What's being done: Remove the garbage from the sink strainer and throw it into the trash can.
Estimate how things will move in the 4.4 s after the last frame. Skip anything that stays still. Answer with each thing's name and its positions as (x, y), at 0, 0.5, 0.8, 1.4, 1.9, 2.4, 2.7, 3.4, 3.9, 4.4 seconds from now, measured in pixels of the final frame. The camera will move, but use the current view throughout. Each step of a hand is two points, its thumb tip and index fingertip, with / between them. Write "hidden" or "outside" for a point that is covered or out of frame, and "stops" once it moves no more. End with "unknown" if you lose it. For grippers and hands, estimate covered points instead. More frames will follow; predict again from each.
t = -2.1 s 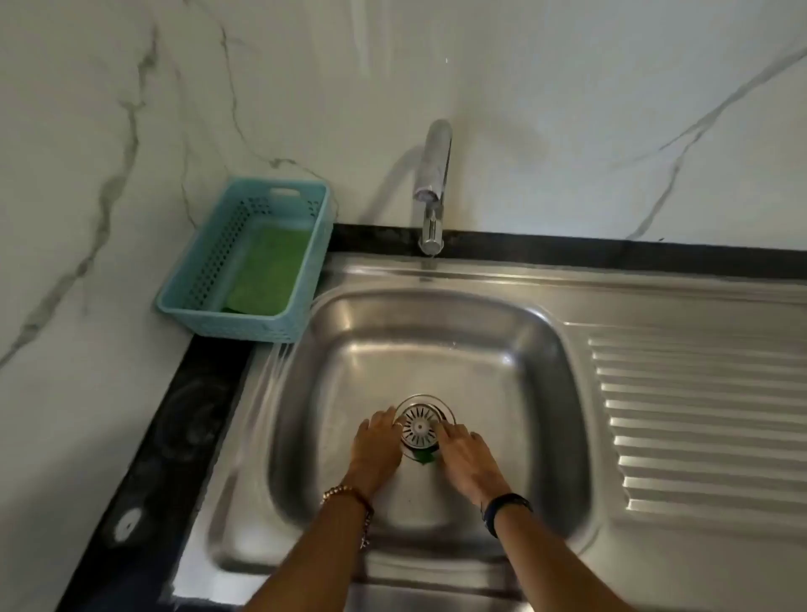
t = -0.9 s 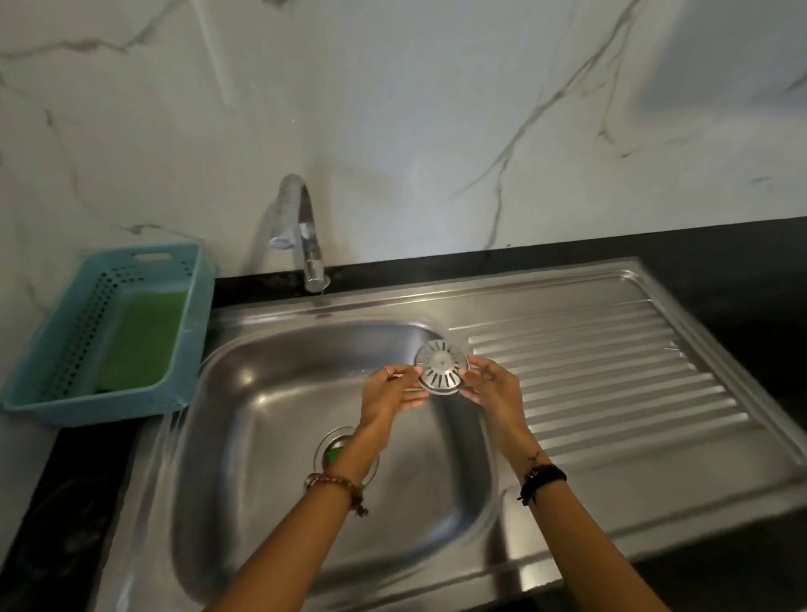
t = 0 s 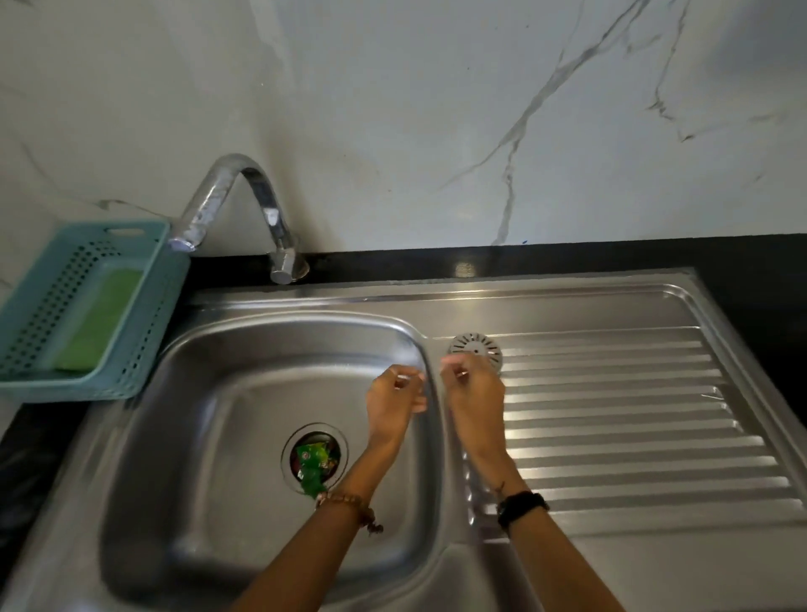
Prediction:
long green and silver wrapper: (310, 476) (311, 473) (304, 463) (277, 463) outside outside outside outside outside hidden
green and yellow wrapper scrap: (319, 453) (319, 453) (319, 457) (313, 450) outside outside outside outside outside hidden
crumpled silver wrapper: hidden hidden hidden (286, 471) hidden hidden hidden hidden hidden (303, 457)
left hand: (420, 376)/(422, 379) (321, 464)/(293, 463) (286, 475)/(288, 471) (254, 474)/(260, 470) outside outside outside outside outside (278, 457)/(285, 452)
right hand: (446, 360)/(441, 361) (344, 449)/(337, 456) (331, 453)/(333, 456) (312, 456)/(308, 461) outside outside outside outside outside (312, 449)/(317, 455)

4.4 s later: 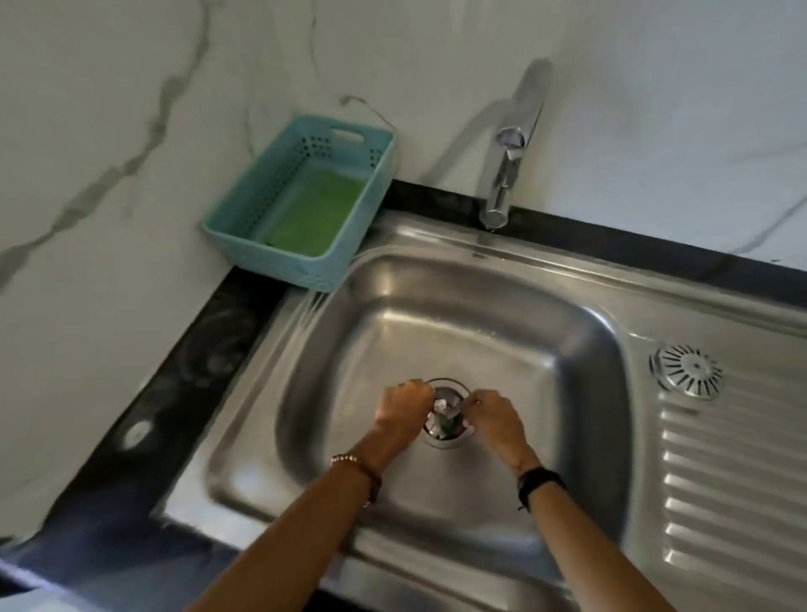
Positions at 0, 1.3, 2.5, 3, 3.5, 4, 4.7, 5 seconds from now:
crumpled silver wrapper: (444, 409) (411, 380) outside outside outside hidden hidden hidden
green and white wrapper scrap: (450, 427) (450, 427) (450, 427) (450, 427) (450, 427) (450, 427) (447, 410) (451, 402)
left hand: (423, 399)/(426, 397) (391, 397)/(393, 400) outside outside outside (411, 405)/(415, 402) (417, 390)/(414, 394) (418, 412)/(411, 405)
right hand: (461, 404)/(460, 412) (422, 388)/(418, 400) outside outside outside (458, 409)/(456, 419) (451, 407)/(452, 410) (454, 395)/(462, 409)

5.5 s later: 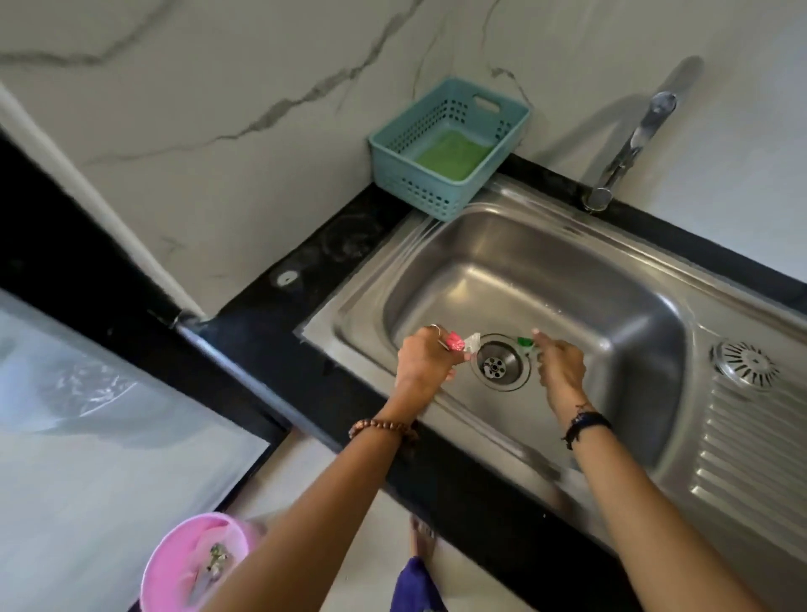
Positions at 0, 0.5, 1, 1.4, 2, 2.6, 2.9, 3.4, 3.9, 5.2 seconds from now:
pink and white wrapper scrap: (462, 343) (259, 425) (152, 593) (216, 581) (216, 581) (216, 581) (216, 581) (216, 581) (216, 581) hidden
green and white wrapper scrap: (526, 342) (234, 465) (135, 579) hidden hidden hidden hidden hidden hidden hidden
dark green wrapper scrap: hidden hidden hidden hidden hidden (518, 381) (503, 396) (542, 335) (279, 424) (121, 593)
tiny pink wrapper scrap: hidden hidden hidden hidden hidden hidden hidden (508, 323) (265, 410) hidden
left hand: (468, 353)/(459, 348) (221, 483)/(212, 494) outside (202, 582)/(170, 572) (125, 468)/(136, 482) (508, 308)/(505, 313) (492, 349)/(492, 347) (517, 322)/(508, 327) (274, 416)/(271, 424) (129, 601)/(138, 602)
right hand: (534, 329)/(536, 346) (243, 440)/(240, 472) (136, 585)/(129, 589) (211, 570)/(203, 557) (151, 427)/(129, 458) (539, 344)/(537, 354) (504, 379)/(514, 385) (537, 337)/(540, 337) (289, 416)/(283, 420) (142, 577)/(137, 590)

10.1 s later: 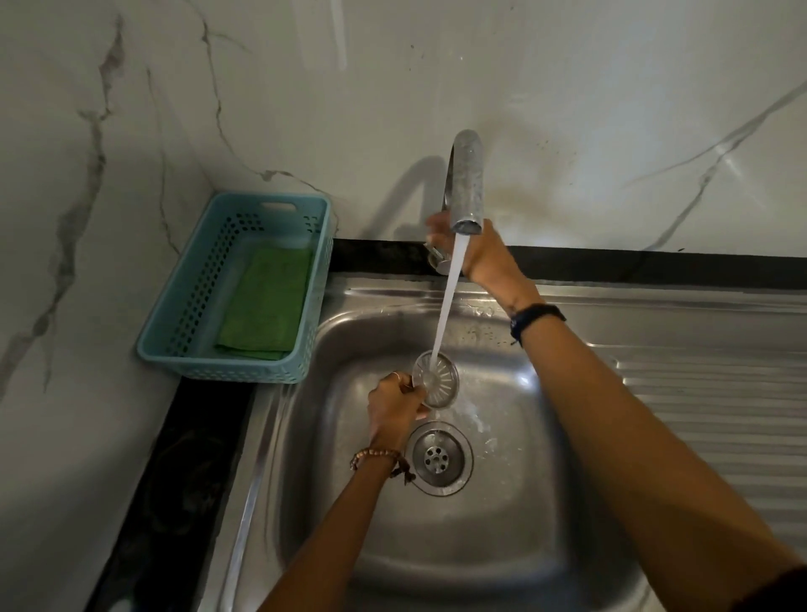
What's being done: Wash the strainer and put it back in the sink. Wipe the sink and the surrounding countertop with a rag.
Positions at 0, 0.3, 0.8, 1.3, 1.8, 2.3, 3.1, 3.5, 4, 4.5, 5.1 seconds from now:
round steel sink strainer: (435, 379) (426, 376) (444, 400) (461, 448) (441, 457) stops
green cleaning rag: (266, 300) (266, 300) (266, 300) (266, 300) (266, 300) (266, 300) (266, 300) (266, 300) (270, 272) (307, 256) (356, 279)
left hand: (421, 391)/(422, 390) (410, 387)/(410, 387) (417, 420)/(411, 388) (417, 487)/(402, 410) (432, 481)/(421, 431) (427, 473)/(415, 430) (426, 462)/(424, 420) (333, 379)/(320, 321) (297, 361)/(202, 301) (304, 357)/(222, 290) (304, 356)/(286, 355)
right hand: (429, 236)/(428, 239) (467, 263)/(458, 261) (465, 395)/(469, 393) (480, 454)/(478, 461) (455, 457)/(464, 447) (443, 458)/(456, 431) (431, 447)/(430, 437) (325, 353)/(321, 352) (244, 316)/(266, 280) (339, 251)/(321, 246) (347, 315)/(346, 270)

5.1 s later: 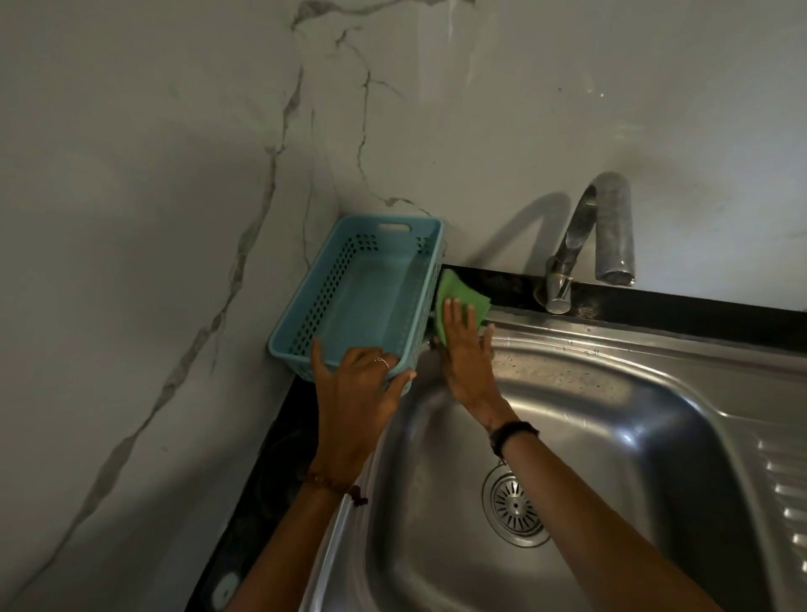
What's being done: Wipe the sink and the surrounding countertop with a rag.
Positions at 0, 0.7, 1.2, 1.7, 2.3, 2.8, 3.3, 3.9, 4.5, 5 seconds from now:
green cleaning rag: (460, 307) (456, 325) (580, 351) (493, 325) (513, 345) (689, 386) (561, 348) (717, 393) outside outside
left hand: (410, 378)/(394, 375) (406, 378)/(391, 371) (458, 394)/(476, 331) (441, 376)/(442, 320) (465, 384)/(450, 322) (444, 383)/(448, 322) (453, 390)/(452, 324) (573, 396)/(591, 339) outside outside
right hand: (446, 341)/(452, 297) (435, 342)/(424, 308) (581, 386)/(584, 335) (490, 368)/(463, 322) (509, 376)/(491, 321) (675, 403)/(667, 346) (561, 381)/(539, 323) (699, 399)/(681, 351) outside outside

